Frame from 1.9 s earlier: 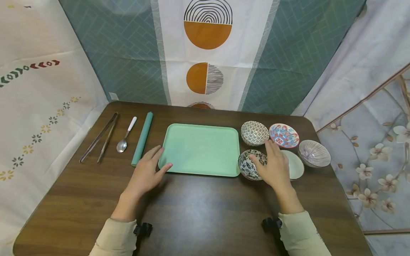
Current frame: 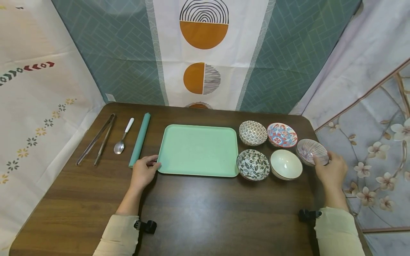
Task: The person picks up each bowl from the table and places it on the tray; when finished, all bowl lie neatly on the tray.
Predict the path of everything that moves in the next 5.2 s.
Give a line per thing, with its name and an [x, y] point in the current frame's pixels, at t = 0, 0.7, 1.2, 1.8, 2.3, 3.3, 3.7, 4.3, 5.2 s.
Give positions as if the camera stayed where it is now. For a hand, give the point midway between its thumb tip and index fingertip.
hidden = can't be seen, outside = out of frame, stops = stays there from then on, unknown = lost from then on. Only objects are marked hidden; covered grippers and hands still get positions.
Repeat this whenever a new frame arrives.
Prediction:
purple striped bowl: [312, 152] [312, 153] [314, 148] [297, 134] [272, 131] [226, 129] [210, 131] [188, 134] [170, 125]
right hand: [322, 154] [327, 159] [332, 152] [315, 135] [287, 129] [239, 124] [222, 125] [199, 130] [183, 125]

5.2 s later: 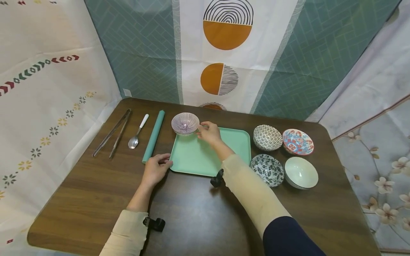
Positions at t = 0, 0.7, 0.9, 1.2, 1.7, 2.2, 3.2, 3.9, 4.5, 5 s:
plain white bowl: [301, 174] [301, 174] [301, 174] [301, 174] [301, 174] [301, 174] [301, 174] [302, 172] [297, 157] [267, 145]
right hand: [197, 125] [216, 128] [222, 130] [230, 130] [252, 132] [278, 137] [314, 163] [314, 169] [311, 154] [278, 142]

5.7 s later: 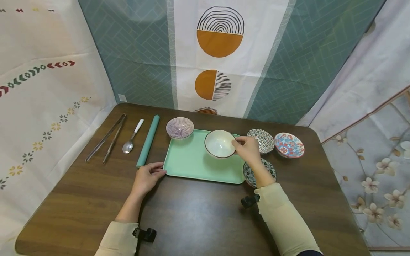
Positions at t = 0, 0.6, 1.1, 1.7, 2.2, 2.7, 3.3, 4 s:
plain white bowl: [220, 144] [192, 149] [178, 153] stops
right hand: [231, 141] [202, 146] [189, 150] [195, 147] [227, 138] [259, 136] [299, 140] [302, 149]

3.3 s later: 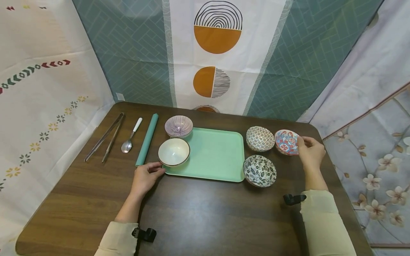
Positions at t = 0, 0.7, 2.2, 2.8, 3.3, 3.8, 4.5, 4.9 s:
red and blue floral bowl: [289, 142] [290, 142] [260, 133] [226, 136] [210, 141] [205, 143] stops
right hand: [299, 138] [302, 147] [272, 132] [238, 134] [220, 139] [216, 140] [243, 132] [263, 130]

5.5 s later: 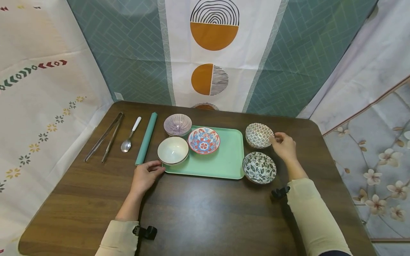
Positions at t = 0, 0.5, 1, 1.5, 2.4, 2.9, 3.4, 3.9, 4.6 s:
lattice patterned bowl: [259, 136] [260, 135] [262, 129] [245, 126] [233, 132] stops
right hand: [272, 135] [271, 136] [272, 130] [255, 126] [244, 130] [251, 129] [262, 142] [266, 156] [264, 156]

